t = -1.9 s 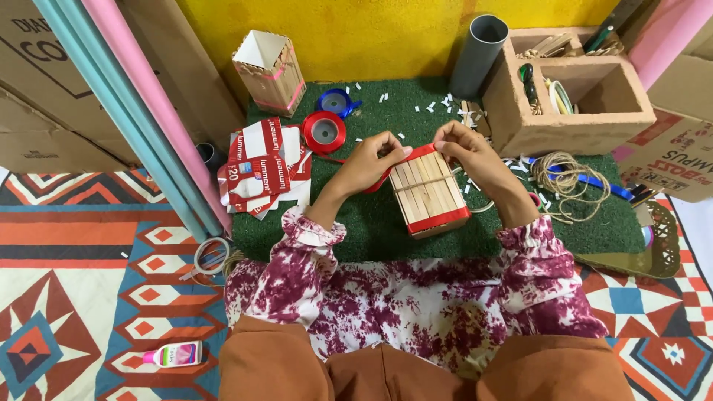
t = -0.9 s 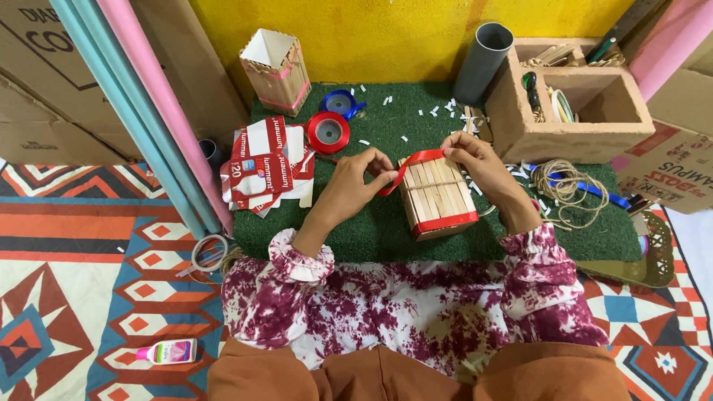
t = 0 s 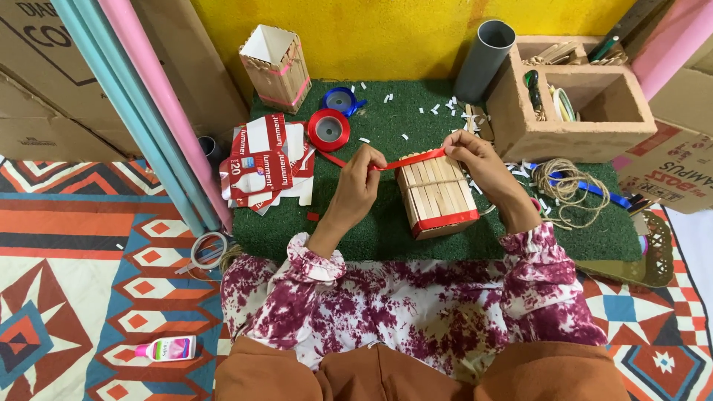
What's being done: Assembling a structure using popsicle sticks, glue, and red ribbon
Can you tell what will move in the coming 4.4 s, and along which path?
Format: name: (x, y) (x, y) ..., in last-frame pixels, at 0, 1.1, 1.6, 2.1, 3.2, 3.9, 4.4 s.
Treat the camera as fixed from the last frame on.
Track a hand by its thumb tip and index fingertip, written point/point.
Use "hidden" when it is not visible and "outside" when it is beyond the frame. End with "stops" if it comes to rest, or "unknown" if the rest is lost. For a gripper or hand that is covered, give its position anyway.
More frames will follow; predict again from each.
green-handled scissors: (534, 204) (534, 204) (521, 198) (508, 192) (450, 221) (407, 190) (407, 186)
left hand: (374, 165)/(382, 168) (393, 164)/(391, 168) (393, 164)/(391, 168) (392, 163)/(390, 169) (394, 162)/(393, 168) stops
right hand: (448, 150)/(445, 152) (448, 149)/(444, 149) (452, 153)/(445, 148) (508, 208)/(517, 203) (462, 233)/(440, 235) (411, 179)/(406, 204) (409, 176)/(407, 200)

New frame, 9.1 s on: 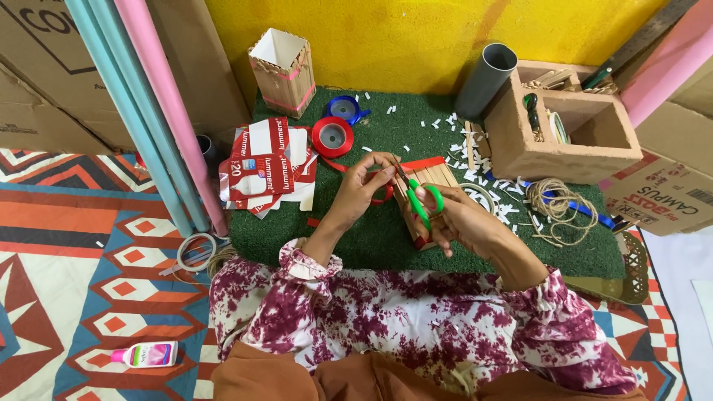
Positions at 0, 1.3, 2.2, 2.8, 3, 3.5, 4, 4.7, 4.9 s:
popsicle stick box with red trim and twine: (430, 187) (430, 187) (447, 205) (439, 206) (434, 208) (422, 209) (369, 222) (385, 227) (383, 227)
red ribbon strip: (420, 164) (474, 169) (473, 169) (415, 171) (412, 172) (409, 168) (380, 183) (340, 241) (362, 190)
green-handled scissors: (418, 193) (499, 214) (505, 225) stops
left hand: (391, 168)/(392, 173) (358, 159)/(358, 149) (396, 186)/(405, 180) (399, 185)/(399, 175) (395, 184)/(392, 177) (389, 183)/(387, 172) (377, 182)/(370, 179) (390, 191)/(393, 185) (366, 177)/(383, 174)
right hand: (420, 189)/(416, 208) (491, 228)/(510, 224) (418, 236)/(472, 197) (450, 227)/(462, 189) (450, 230)/(455, 192) (444, 224)/(430, 198) (409, 218)/(368, 237) (429, 200)/(423, 186) (399, 191)/(393, 173)

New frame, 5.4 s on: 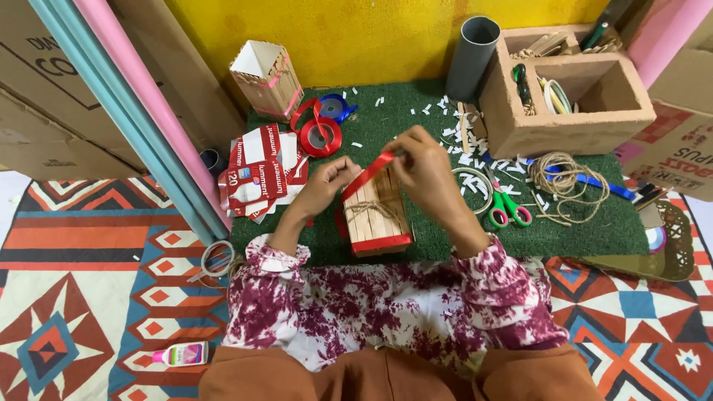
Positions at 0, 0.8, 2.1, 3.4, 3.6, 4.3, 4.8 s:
popsicle stick box with red trim and twine: (375, 212) (353, 188) (355, 169) stops
red ribbon strip: (368, 174) (444, 162) (445, 138) (459, 141) stops
thin white tape roll: (472, 190) (472, 190) (472, 190) (470, 194) (471, 192) (466, 176) (472, 177)
left hand: (355, 172)/(356, 180) (347, 154)/(343, 158) (384, 115)/(365, 119) (352, 248)/(313, 241) (433, 238)/(429, 229) (435, 193)/(432, 180) (449, 205)/(444, 206)
right hand: (397, 158)/(389, 156) (449, 164)/(447, 158) (473, 148)/(471, 138) (473, 230)/(472, 216) (474, 219)/(472, 217) (489, 196)/(484, 184) (493, 202)/(489, 190)

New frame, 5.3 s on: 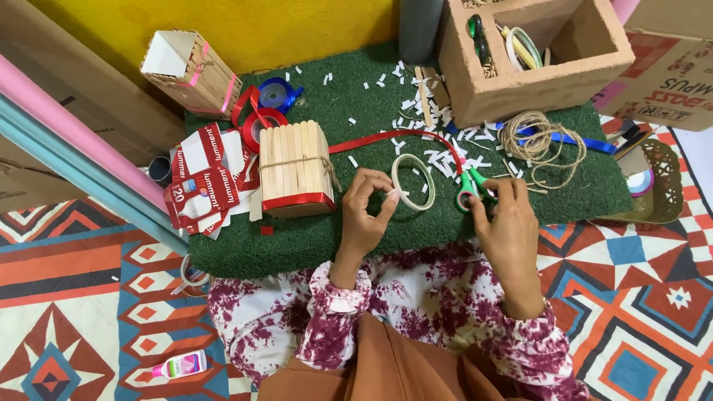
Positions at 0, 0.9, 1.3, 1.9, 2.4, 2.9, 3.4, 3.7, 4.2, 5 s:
popsicle stick box with red trim and twine: (295, 169) (295, 169) (295, 169) (295, 169) (295, 169) (295, 169) (295, 169) (298, 178) (301, 176) (305, 180)
green-handled scissors: (469, 182) (444, 194) (436, 185) (419, 179) (427, 184) (433, 186) (439, 188) stops
thin white tape roll: (413, 182) (416, 177) (417, 180) (432, 175) stops
small piece of white tape: hidden hidden hidden (392, 182) (391, 181) (402, 182) (394, 177) (342, 132) (342, 144) (330, 148)
left hand: (397, 190)/(394, 195) (395, 187)/(391, 178) (392, 187)/(387, 179) (393, 184)/(391, 178) (389, 179)/(393, 179) (395, 181)/(387, 181) (385, 182)/(382, 175) (324, 111)/(324, 108) (309, 132)/(304, 136) (320, 145)/(308, 138)
right hand: (473, 201)/(484, 191) (470, 222)/(463, 175) (466, 194)/(446, 156) (462, 183)/(444, 159) (463, 185)/(445, 169) (419, 176)/(413, 183) (408, 173)/(395, 168) (350, 132)/(348, 132) (350, 144)/(347, 145) (339, 148)/(337, 151)

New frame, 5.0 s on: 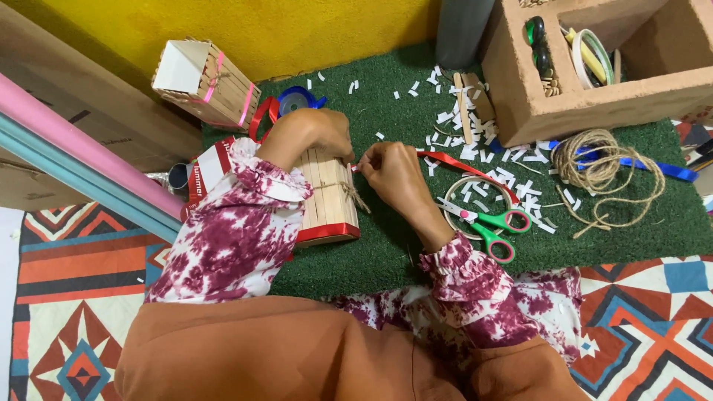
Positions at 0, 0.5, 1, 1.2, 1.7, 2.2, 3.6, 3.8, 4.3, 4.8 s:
popsicle stick box with red trim and twine: (328, 198) (329, 198) (329, 199) (329, 199) (329, 198) (327, 193) (349, 217) (347, 219) (356, 241) (356, 241)
red ribbon strip: (435, 156) (435, 156) (435, 156) (435, 156) (435, 156) (440, 146) (380, 188) (375, 185) (384, 177) (390, 173)
left hand: (345, 163)/(332, 152) (345, 164)/(332, 153) (345, 165)/(333, 153) (346, 164)/(335, 153) (343, 166)/(332, 153) (339, 156)/(335, 149) (317, 201)/(324, 190) (311, 198)/(335, 181) (371, 202)/(370, 191) (373, 191)/(370, 187)
right hand: (365, 168)/(363, 171) (363, 167)/(360, 172) (361, 167)/(360, 168) (359, 167)/(359, 166) (367, 163)/(369, 154) (367, 162)/(370, 154) (390, 207)/(392, 210) (388, 201)/(388, 205) (392, 194)/(394, 193) (397, 186)/(397, 177)

